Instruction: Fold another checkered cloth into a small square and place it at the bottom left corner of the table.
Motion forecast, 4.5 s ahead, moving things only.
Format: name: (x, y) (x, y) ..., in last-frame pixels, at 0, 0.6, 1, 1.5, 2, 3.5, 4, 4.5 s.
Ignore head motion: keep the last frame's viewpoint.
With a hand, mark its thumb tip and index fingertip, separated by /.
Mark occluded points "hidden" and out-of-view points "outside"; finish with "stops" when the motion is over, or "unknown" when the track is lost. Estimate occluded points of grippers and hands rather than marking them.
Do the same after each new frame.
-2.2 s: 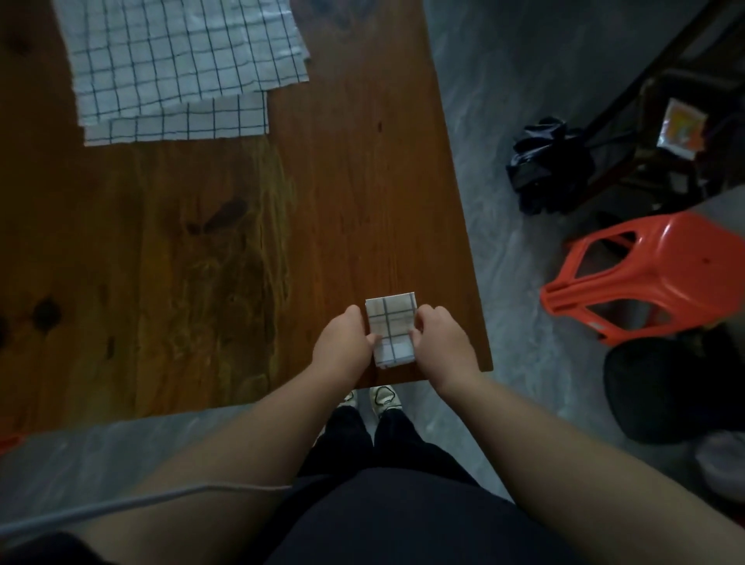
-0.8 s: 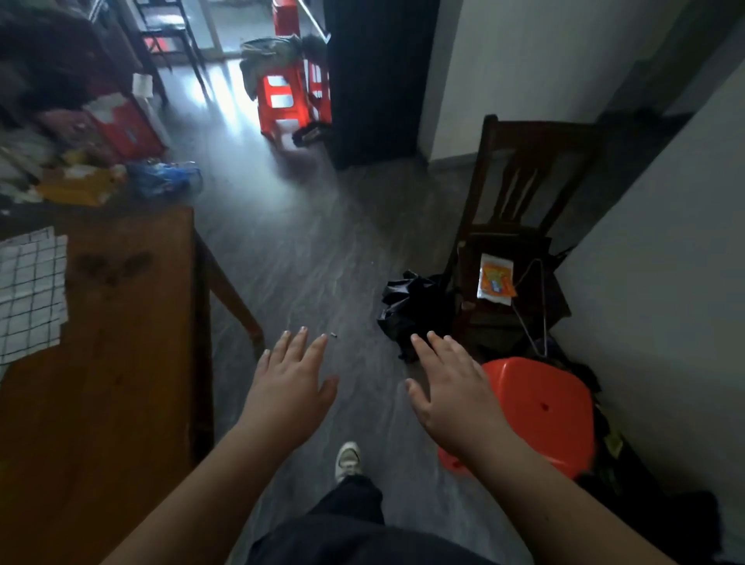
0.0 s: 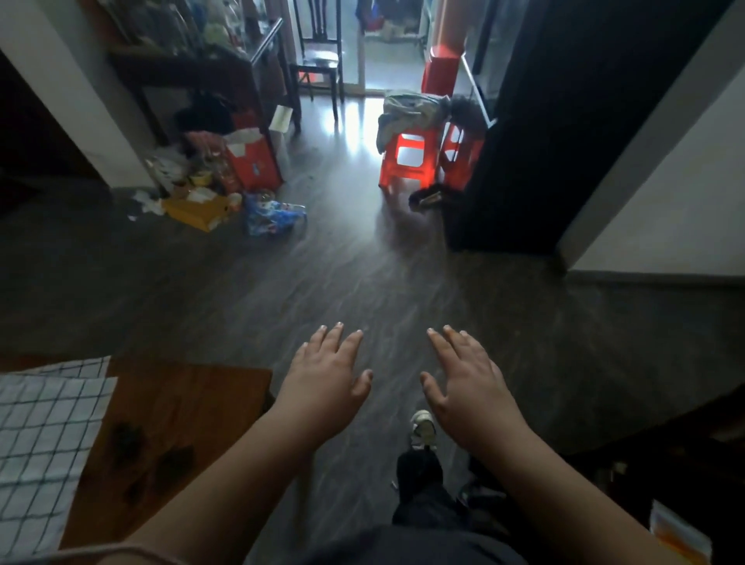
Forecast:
white checkered cloth: (44, 460) (44, 460) (44, 460) (44, 460) (44, 460) (50, 512) (99, 442) (78, 430)
left hand: (370, 364)/(357, 319) (286, 192)/(264, 178) (158, 182)/(128, 176) (35, 246)/outside (61, 306)/(39, 337) (116, 399)/(125, 405) (117, 315)/(103, 364) (121, 341)/(114, 353)
right hand: (424, 366)/(436, 321) (321, 183)/(311, 158) (185, 164)/(165, 146) (40, 205)/(5, 208) (13, 274)/outside (45, 384)/(52, 383) (27, 357)/(30, 354) (9, 334)/outside

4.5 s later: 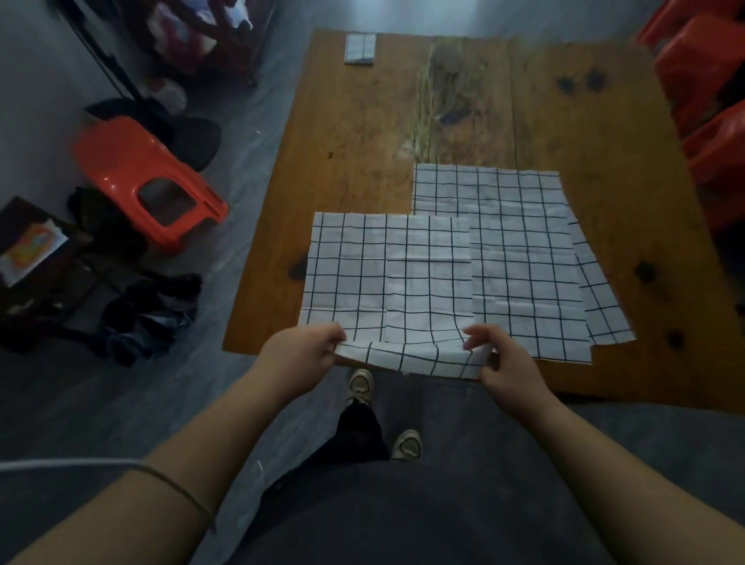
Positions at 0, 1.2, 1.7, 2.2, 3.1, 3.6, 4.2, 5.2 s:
white checkered cloth: (393, 294) (387, 263) (387, 260) (393, 258) (402, 249) (394, 250) (400, 260) (403, 267)
left hand: (333, 344)/(344, 334) (319, 270)/(316, 275) (318, 305)/(312, 314) (312, 289)/(311, 297) (330, 265)/(336, 264) (316, 230)/(319, 244) (331, 246)/(322, 242) (321, 278)/(310, 256)
right hand: (483, 369)/(464, 337) (469, 227)/(479, 225) (468, 267)/(465, 259) (472, 262)/(469, 265) (473, 259)/(470, 257) (475, 272)/(473, 274) (474, 282)/(472, 289) (470, 301)/(481, 294)

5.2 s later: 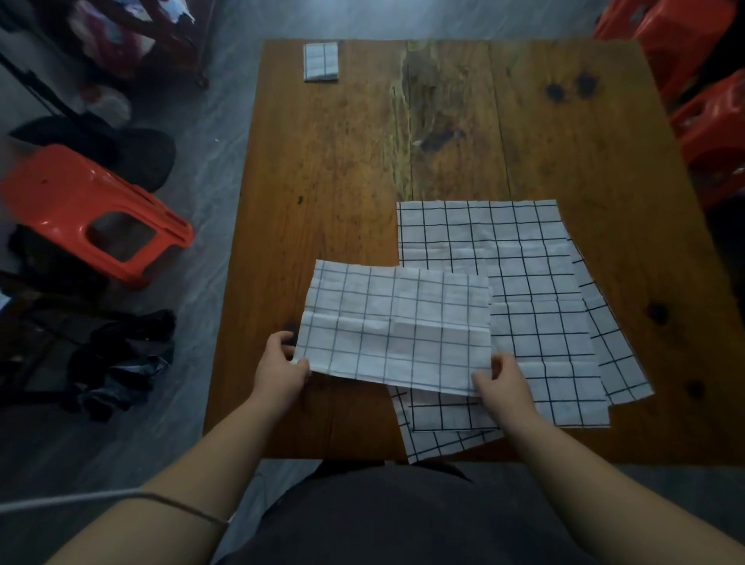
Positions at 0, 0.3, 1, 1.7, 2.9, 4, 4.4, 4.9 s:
white checkered cloth: (396, 327) (401, 329) (329, 335) (324, 335) (327, 337) (327, 340) (314, 339) (314, 302)
left hand: (305, 361)/(290, 332) (309, 368)/(297, 347) (237, 380)/(227, 371) (296, 428)/(301, 382) (294, 443)/(296, 394) (312, 407)/(322, 372) (323, 403)/(322, 354) (274, 329)/(290, 328)
right hand: (475, 373)/(486, 359) (483, 371)/(498, 341) (406, 366)/(408, 342) (320, 435)/(333, 395) (340, 440)/(353, 401) (403, 391)/(427, 370) (374, 379)/(378, 381) (407, 317)/(385, 314)

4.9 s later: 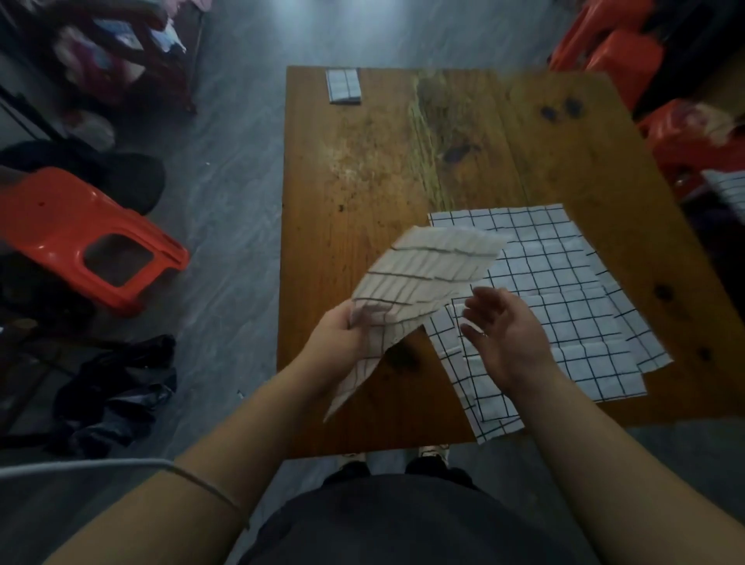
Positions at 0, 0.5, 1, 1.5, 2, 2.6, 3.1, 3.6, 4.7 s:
white checkered cloth: (407, 285) (357, 346) (362, 343) (374, 331) (383, 340) (353, 346) (377, 357) (368, 339) (367, 349)
left hand: (373, 312)/(384, 312) (316, 343)/(327, 332) (304, 343)/(315, 341) (298, 337)/(310, 341) (315, 316)/(330, 323) (348, 323)/(354, 292) (323, 316)/(330, 323) (320, 309)/(324, 305) (309, 308)/(320, 305)
right hand: (493, 293)/(469, 293) (405, 327)/(401, 325) (419, 332)/(410, 328) (438, 340)/(421, 342) (445, 323)/(434, 301) (359, 326)/(358, 293) (387, 302)/(388, 312) (423, 299)/(415, 303) (426, 306)/(424, 311)

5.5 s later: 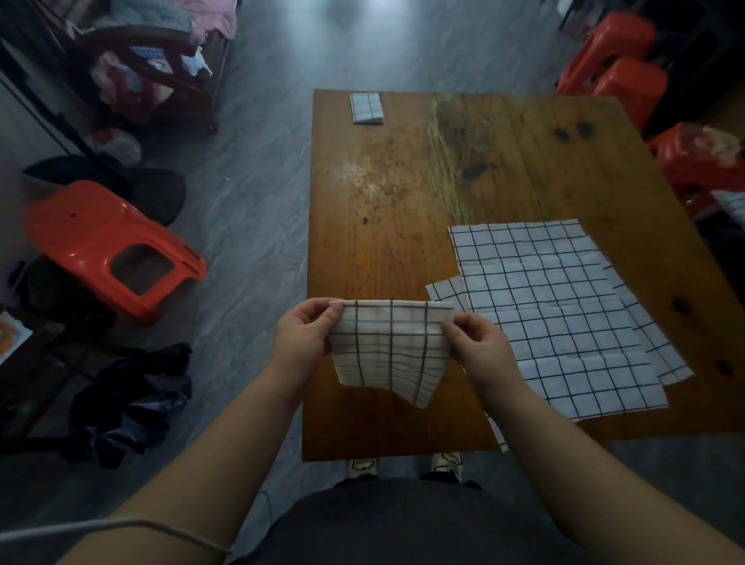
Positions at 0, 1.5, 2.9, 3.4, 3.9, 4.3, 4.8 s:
white checkered cloth: (391, 347) (393, 336) (409, 371) (434, 383) (409, 359) (429, 345) (396, 351)
left hand: (339, 301)/(344, 303) (338, 272)/(344, 281) (373, 326)/(376, 296) (410, 342)/(413, 342) (361, 337)/(354, 341) (408, 339)/(415, 337) (372, 306)/(380, 315)
right hand: (444, 325)/(439, 326) (459, 327)/(453, 339) (433, 352)/(431, 360) (456, 350)/(456, 360) (470, 328)/(471, 336) (454, 312)/(454, 324) (497, 322)/(445, 338)

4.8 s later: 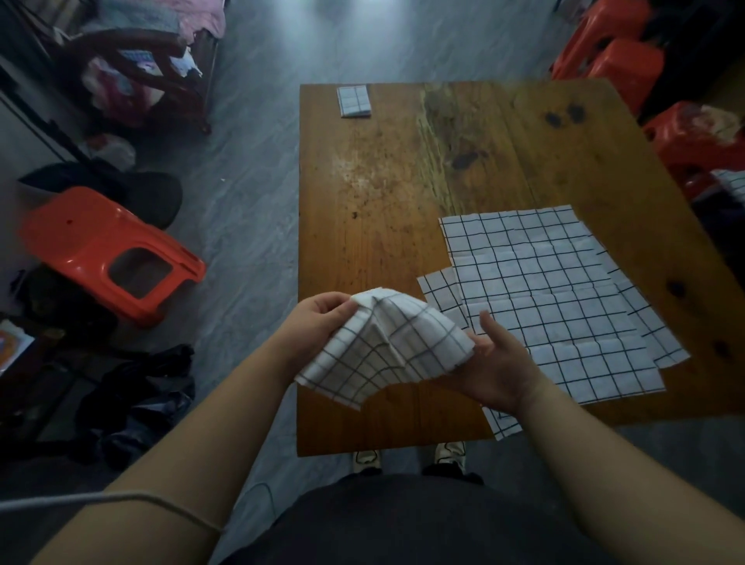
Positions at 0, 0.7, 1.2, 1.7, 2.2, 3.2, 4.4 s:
white checkered cloth: (384, 344) (393, 375) (394, 365) (395, 364) (389, 360) (409, 380) (404, 361)
left hand: (357, 300)/(366, 309) (349, 327)/(356, 318) (345, 332)/(351, 329) (345, 336)/(349, 331) (340, 338)/(344, 337) (380, 330)/(386, 335) (385, 314)/(382, 323)
right hand: (484, 311)/(434, 330) (429, 344)/(429, 330) (444, 343)/(439, 337) (445, 340)/(440, 335) (443, 345)/(438, 344) (423, 343)/(418, 350) (448, 344)/(447, 355)

